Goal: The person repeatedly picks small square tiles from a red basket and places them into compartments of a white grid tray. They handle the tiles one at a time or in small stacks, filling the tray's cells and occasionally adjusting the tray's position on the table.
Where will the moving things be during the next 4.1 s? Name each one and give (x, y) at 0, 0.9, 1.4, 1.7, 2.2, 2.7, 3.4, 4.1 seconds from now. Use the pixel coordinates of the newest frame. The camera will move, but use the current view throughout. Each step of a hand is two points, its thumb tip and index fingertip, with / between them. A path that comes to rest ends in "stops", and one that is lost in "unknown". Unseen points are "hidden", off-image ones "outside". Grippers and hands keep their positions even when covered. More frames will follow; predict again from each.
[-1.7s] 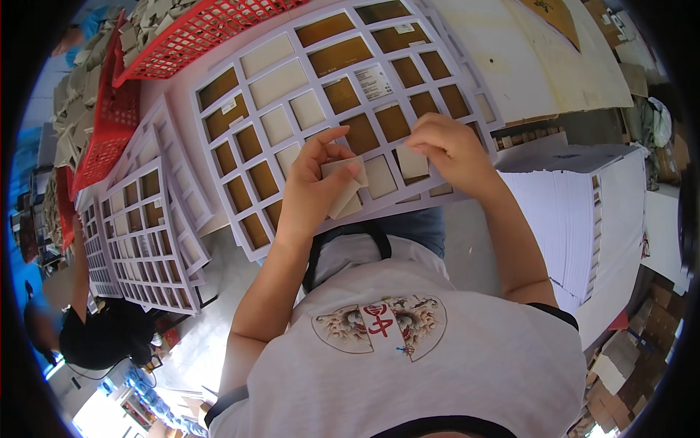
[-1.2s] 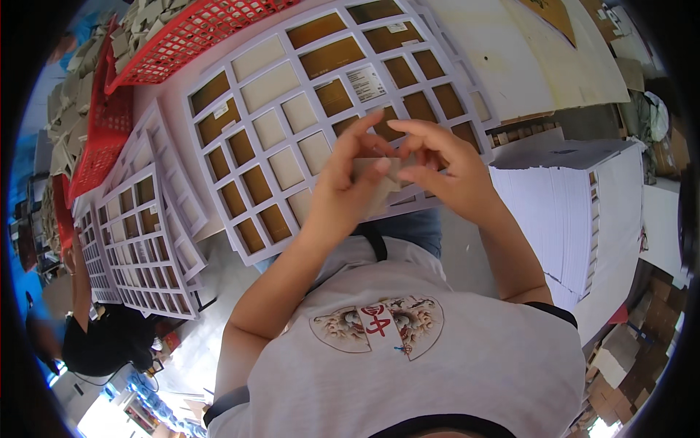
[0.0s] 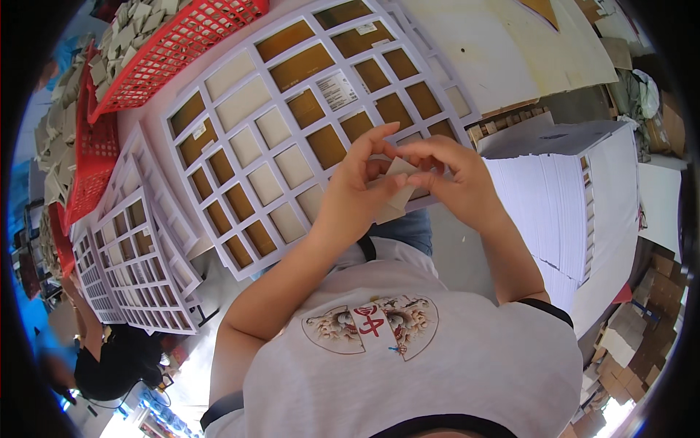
white grid tray with brown cells: (133, 266) (133, 266) (130, 281) (175, 243) (291, 123) stops
small stack of gray tiles: (392, 192) hidden hidden (259, 332) (99, 158) hidden hidden hidden
stack of gray tiles: hidden hidden hidden hidden hidden hidden (126, 20) (109, 23)
gray square tile: (402, 173) (445, 142) (426, 152) (409, 161) hidden hidden hidden hidden
left hand: (399, 179)/(392, 129) (138, 315)/(137, 320) (162, 340)/(162, 324) (242, 311)/(248, 291) (101, 169)/(83, 132) (145, 4)/(139, 4) (132, 20)/(122, 32) (113, 24)/(106, 23)
right hand: (421, 176)/(406, 151) (456, 134)/(442, 126) (338, 153)/(320, 119) (214, 204)/(216, 164) (437, 42)/(441, 26) outside outside outside

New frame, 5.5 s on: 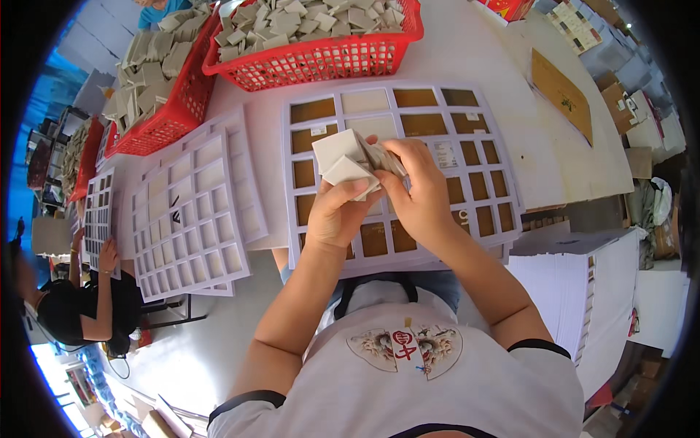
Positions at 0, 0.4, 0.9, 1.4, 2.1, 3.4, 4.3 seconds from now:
stack of gray tiles: (350, 162) (320, 209) (303, 229) (309, 226) (319, 217) (381, 218) (411, 230)
gray square tile: hidden (362, 207) (375, 226) (373, 240) stops
left hand: (363, 182)/(364, 143) (340, 232)/(331, 193) (320, 250)/(309, 215) (322, 247)/(315, 215) (338, 237)/(327, 203) (394, 245)/(392, 208) (418, 259)/(425, 222)
right hand: (385, 170)/(385, 144) (376, 215)/(361, 184) (385, 235)/(381, 215) (393, 239)/(383, 229) (418, 212)/(410, 203) (433, 212)/(428, 204) (445, 244)/(442, 212)

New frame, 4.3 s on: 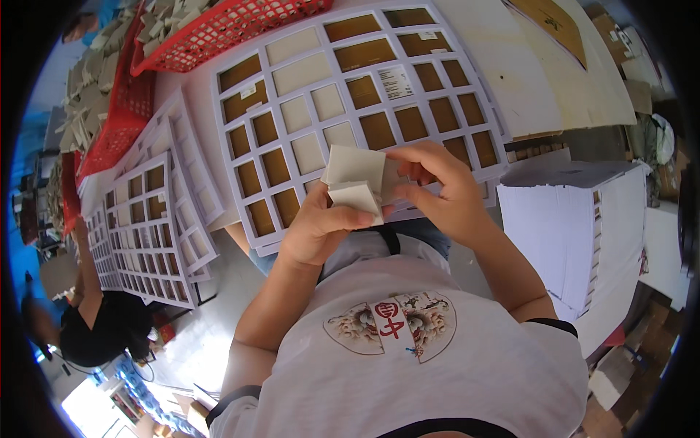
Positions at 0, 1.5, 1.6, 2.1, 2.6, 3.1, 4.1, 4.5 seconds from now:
stack of gray tiles: (355, 184) (380, 175) (390, 179) (377, 165) (377, 163) (416, 193) (147, 257) (181, 309)
gray square tile: (394, 178) (425, 164) stops
gray square tile: hidden hidden hidden (468, 148) (457, 161) hidden hidden (452, 163)
gray square tile: hidden hidden hidden hidden hidden (433, 179) (462, 164) (475, 157)
left hand: (366, 219)/(376, 170) (392, 210)/(390, 159) (402, 214)/(399, 159) (392, 197)/(387, 150) (395, 192)/(386, 149) (431, 222)/(431, 177) (166, 243)/(147, 243) (180, 310)/(178, 296)
right hand: (405, 193)/(395, 155) (437, 169)/(422, 143) (421, 174)/(408, 143) (478, 143)/(477, 132) (471, 159)/(465, 147) (447, 176)/(438, 153) (404, 148)/(404, 135) (182, 241)/(194, 212)

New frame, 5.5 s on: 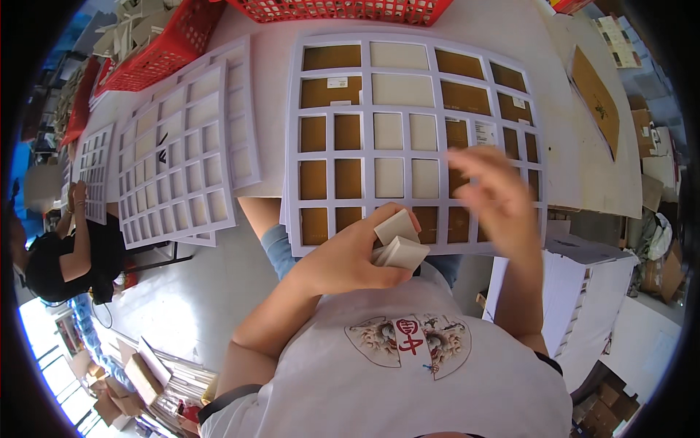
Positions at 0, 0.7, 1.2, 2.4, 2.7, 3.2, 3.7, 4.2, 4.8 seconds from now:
stack of gray tiles: (399, 241) (265, 235) (346, 219) (382, 210) (385, 203) (397, 204) (419, 230) (455, 217) (441, 193)
gray square tile: hidden (386, 209) (393, 230) stops
gray square tile: hidden hidden hidden (426, 212) (428, 215) (422, 229) stops
left hand: (406, 278)/(416, 227) (273, 243)/(267, 207) (351, 239)/(350, 190) (383, 215)/(378, 178) (390, 204)/(380, 171) (407, 209)/(397, 177) (433, 238)/(433, 219) (460, 233)/(464, 194) (453, 196)/(451, 161)
right hand: (463, 193)/(461, 159) (398, 205)/(399, 197) (411, 230)/(400, 211) (436, 213)/(441, 206) (445, 208)/(446, 205) (446, 216)/(442, 205) (472, 214)/(470, 202) (474, 236)/(476, 215) (502, 212)/(505, 208)

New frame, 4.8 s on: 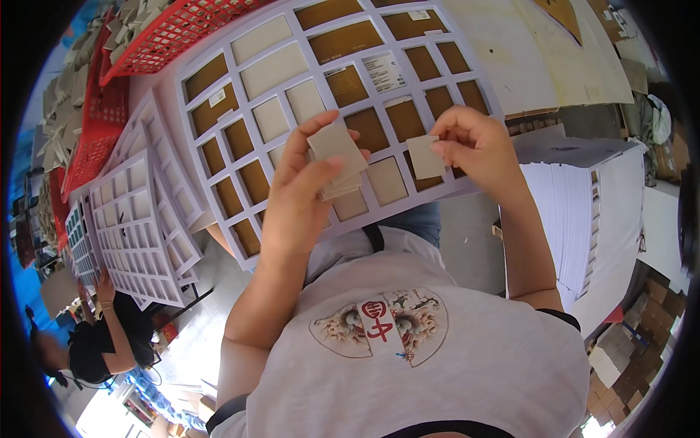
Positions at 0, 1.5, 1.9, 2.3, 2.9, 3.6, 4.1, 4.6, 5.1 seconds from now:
white grid tray with black logo: (131, 232) (131, 232) (131, 232) (131, 232) (132, 239) (147, 212) (315, 111) (322, 112) (322, 112)
stack of gray tiles: (337, 159) (381, 154) (378, 142) (368, 149) hidden hidden hidden hidden hidden
gray square tile: hidden (459, 144) (457, 158) (459, 159) (459, 159) (459, 159) hidden hidden hidden
gray square tile: hidden hidden hidden (480, 147) (494, 150) (494, 150) hidden hidden hidden
left hand: (346, 157)/(341, 118) (408, 154)/(392, 104) (385, 141)/(380, 109) (382, 154)/(381, 116) (150, 306)/(158, 314) (151, 303)/(159, 285) (326, 272)/(344, 237) outside outside
right hand: (440, 146)/(442, 138) (472, 143)/(466, 127) (474, 159)/(469, 144) (492, 146)/(491, 130) (510, 147)/(500, 131) (504, 156)/(492, 142) (495, 120)/(489, 68) (497, 117)/(501, 95) (496, 116)/(501, 96)

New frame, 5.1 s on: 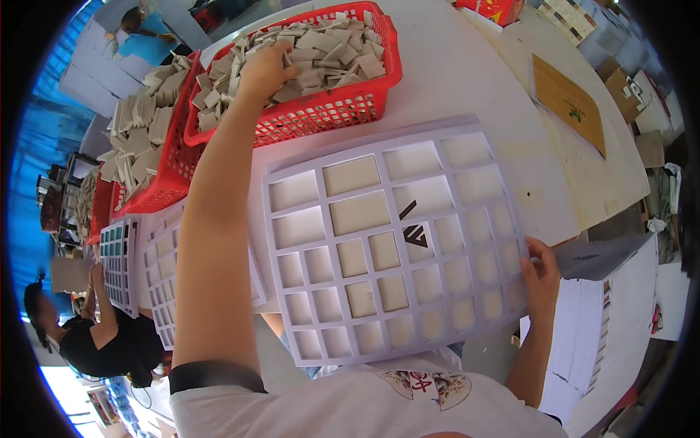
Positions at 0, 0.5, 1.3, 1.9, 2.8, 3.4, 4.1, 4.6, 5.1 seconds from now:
stack of gray tiles: hidden (307, 58) (260, 262) (337, 272) (339, 281) (361, 312) (346, 304) (331, 307) (375, 313)
gray square tile: hidden hidden (367, 322) (365, 331) (369, 344) stops
gray square tile: hidden hidden hidden hidden hidden hidden (378, 312) (401, 330) (401, 342)
left hand: (292, 68)/(288, 47) (288, 56)/(300, 58) (250, 269)/(268, 252) (325, 278)/(342, 270) (328, 288)/(345, 272) (342, 285)/(371, 269) (347, 304)/(340, 264) (325, 306)/(327, 263) (388, 324)/(381, 280)
right hand: (524, 260)/(530, 241) (401, 114)/(420, 78) (382, 315)/(372, 303) (376, 325)/(375, 318) (383, 343)/(377, 319) (374, 311)/(360, 293) (393, 308)/(403, 291) (409, 326)/(403, 317) (401, 323)/(403, 295)

